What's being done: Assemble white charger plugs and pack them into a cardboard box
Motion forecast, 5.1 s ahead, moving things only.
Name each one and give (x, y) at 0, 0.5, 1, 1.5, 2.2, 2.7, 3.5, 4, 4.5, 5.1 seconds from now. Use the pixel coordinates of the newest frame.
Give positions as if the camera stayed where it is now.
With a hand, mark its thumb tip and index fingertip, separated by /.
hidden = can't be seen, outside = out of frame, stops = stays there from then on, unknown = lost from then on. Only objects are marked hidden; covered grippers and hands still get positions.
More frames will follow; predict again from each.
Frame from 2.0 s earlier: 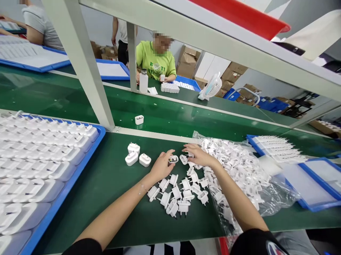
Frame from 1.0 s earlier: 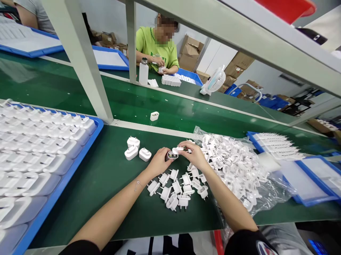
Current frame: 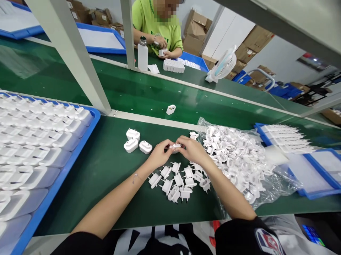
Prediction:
white charger body: (175, 149) (174, 146) (159, 154) (138, 148) stops
white two-pin plug cap: (175, 146) (176, 142) (160, 152) (138, 145) stops
white charger body: (170, 110) (170, 110) (170, 110) (178, 133) (175, 152) (171, 150) (171, 150) (167, 163) (168, 177) hidden
white two-pin plug cap: hidden hidden hidden hidden (191, 141) (178, 142) (173, 146) (172, 153) (178, 158) (174, 185)
left hand: (175, 147)/(176, 148) (172, 147)/(175, 144) (159, 161)/(160, 154) (144, 158)/(143, 148) (170, 152)/(172, 147) (171, 153)/(173, 147) (171, 150)/(172, 149) (175, 160)/(173, 150) (177, 164)/(175, 153) (163, 189)/(165, 174)
right hand: (177, 147)/(177, 147) (184, 144)/(184, 142) (191, 126)/(189, 119) (178, 134)/(174, 129) (194, 145)/(190, 139) (180, 143)/(179, 140) (175, 149)/(176, 150) (171, 155)/(170, 150) (177, 160)/(174, 157) (168, 183)/(165, 185)

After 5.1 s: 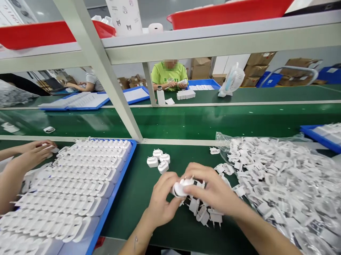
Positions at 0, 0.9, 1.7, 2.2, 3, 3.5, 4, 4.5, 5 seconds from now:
white charger body: (163, 167) (163, 167) (163, 167) (163, 167) (168, 178) (167, 187) outside outside outside
white two-pin plug cap: (163, 164) (163, 164) (163, 164) (163, 164) (168, 175) (166, 184) outside outside outside
white charger plug: (152, 162) (152, 162) (152, 162) (152, 162) (156, 163) outside outside outside outside
white charger plug: (165, 158) (165, 158) (165, 158) (165, 158) (167, 170) (165, 177) outside (78, 252) (78, 238)
white charger body: (178, 191) (171, 192) (29, 215) hidden hidden hidden hidden hidden hidden
white two-pin plug cap: (185, 184) (217, 158) (208, 159) (191, 169) (192, 170) stops
left hand: (183, 196)/(183, 182) (171, 200)/(169, 185) (43, 204)/(21, 205) unknown
right hand: (183, 186)/(181, 188) (219, 150)/(209, 153) (209, 154)/(203, 156) (191, 168)/(188, 168) (165, 181)/(162, 164) (166, 189)/(158, 169) outside outside (156, 160)/(155, 150)

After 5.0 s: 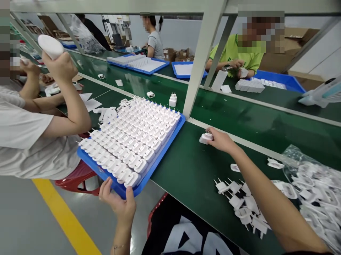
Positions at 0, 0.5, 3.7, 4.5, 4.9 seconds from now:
white charger plug: (206, 138) (149, 171) hidden hidden hidden
pair of white charger plugs: (173, 100) (173, 100) hidden (222, 141) (222, 141)
left hand: (130, 185)/(110, 179) (134, 188)/(116, 184) unknown
right hand: (205, 139)/(206, 129) (156, 166)/(151, 169) (297, 182)/(294, 170) (282, 164)/(276, 163) (310, 183)/(299, 177)

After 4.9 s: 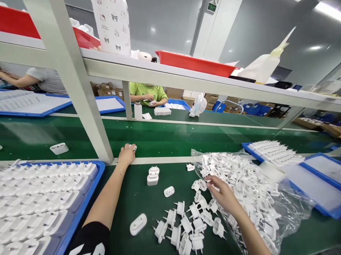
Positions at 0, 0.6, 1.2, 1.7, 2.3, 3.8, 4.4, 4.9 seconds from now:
white two-pin plug cap: (169, 191) (169, 191) (169, 191) (169, 191) (169, 191) (165, 176) stops
pair of white charger plugs: (153, 176) (154, 175) (120, 182) (106, 185) stops
white charger plug: (138, 225) (138, 225) (138, 225) (140, 227) (105, 202) stops
white charger body: (133, 147) (129, 167) (57, 212) (96, 220) (126, 226) (163, 181) stops
left hand: (136, 152)/(137, 146) (124, 166)/(126, 165) (34, 224)/(52, 206) unknown
right hand: (206, 183)/(202, 180) (154, 186)/(152, 167) (119, 196)/(120, 178) (144, 236)/(137, 220) (153, 193)/(155, 182) (167, 176)/(163, 177) (169, 178)/(167, 179) (167, 179)/(167, 180)

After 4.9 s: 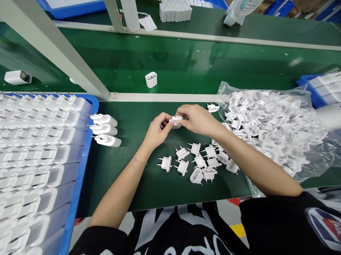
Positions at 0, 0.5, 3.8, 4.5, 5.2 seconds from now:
white two-pin plug cap: (177, 119) (169, 124) (98, 144) stops
white charger body: (176, 123) (169, 128) (102, 145) stops
white charger body: (151, 79) (151, 79) (151, 79) (168, 118) (167, 114)
white two-pin plug cap: (213, 108) (213, 108) (213, 108) (207, 111) (233, 106)
left hand: (173, 124)/(173, 121) (164, 135)/(165, 124) unknown
right hand: (178, 121)/(179, 122) (173, 130)/(167, 126) (214, 89)/(207, 87) (214, 115)/(208, 110) (222, 105)/(214, 100)

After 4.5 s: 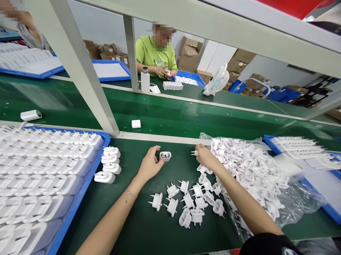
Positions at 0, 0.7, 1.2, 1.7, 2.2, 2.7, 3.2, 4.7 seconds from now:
white charger body: (165, 156) (164, 152) (164, 152) (169, 157) (169, 158) (170, 158) (163, 164) (99, 188)
white two-pin plug cap: (196, 152) (208, 152) (199, 155) (171, 153) (170, 156) (170, 156) (163, 161) (97, 187)
white charger body: (136, 124) hidden hidden (147, 143) (147, 143) (147, 143) (147, 143) (165, 167)
white two-pin plug cap: (184, 186) (184, 186) (184, 186) (184, 186) (184, 186) (184, 186) (184, 186) (188, 181)
right hand: (201, 155)/(197, 151) (202, 151)/(198, 146) (200, 156)/(196, 156) (172, 153)/(169, 153) (172, 157)/(170, 156) (172, 158)/(172, 158) (165, 167)/(161, 161) (191, 180)/(186, 181)

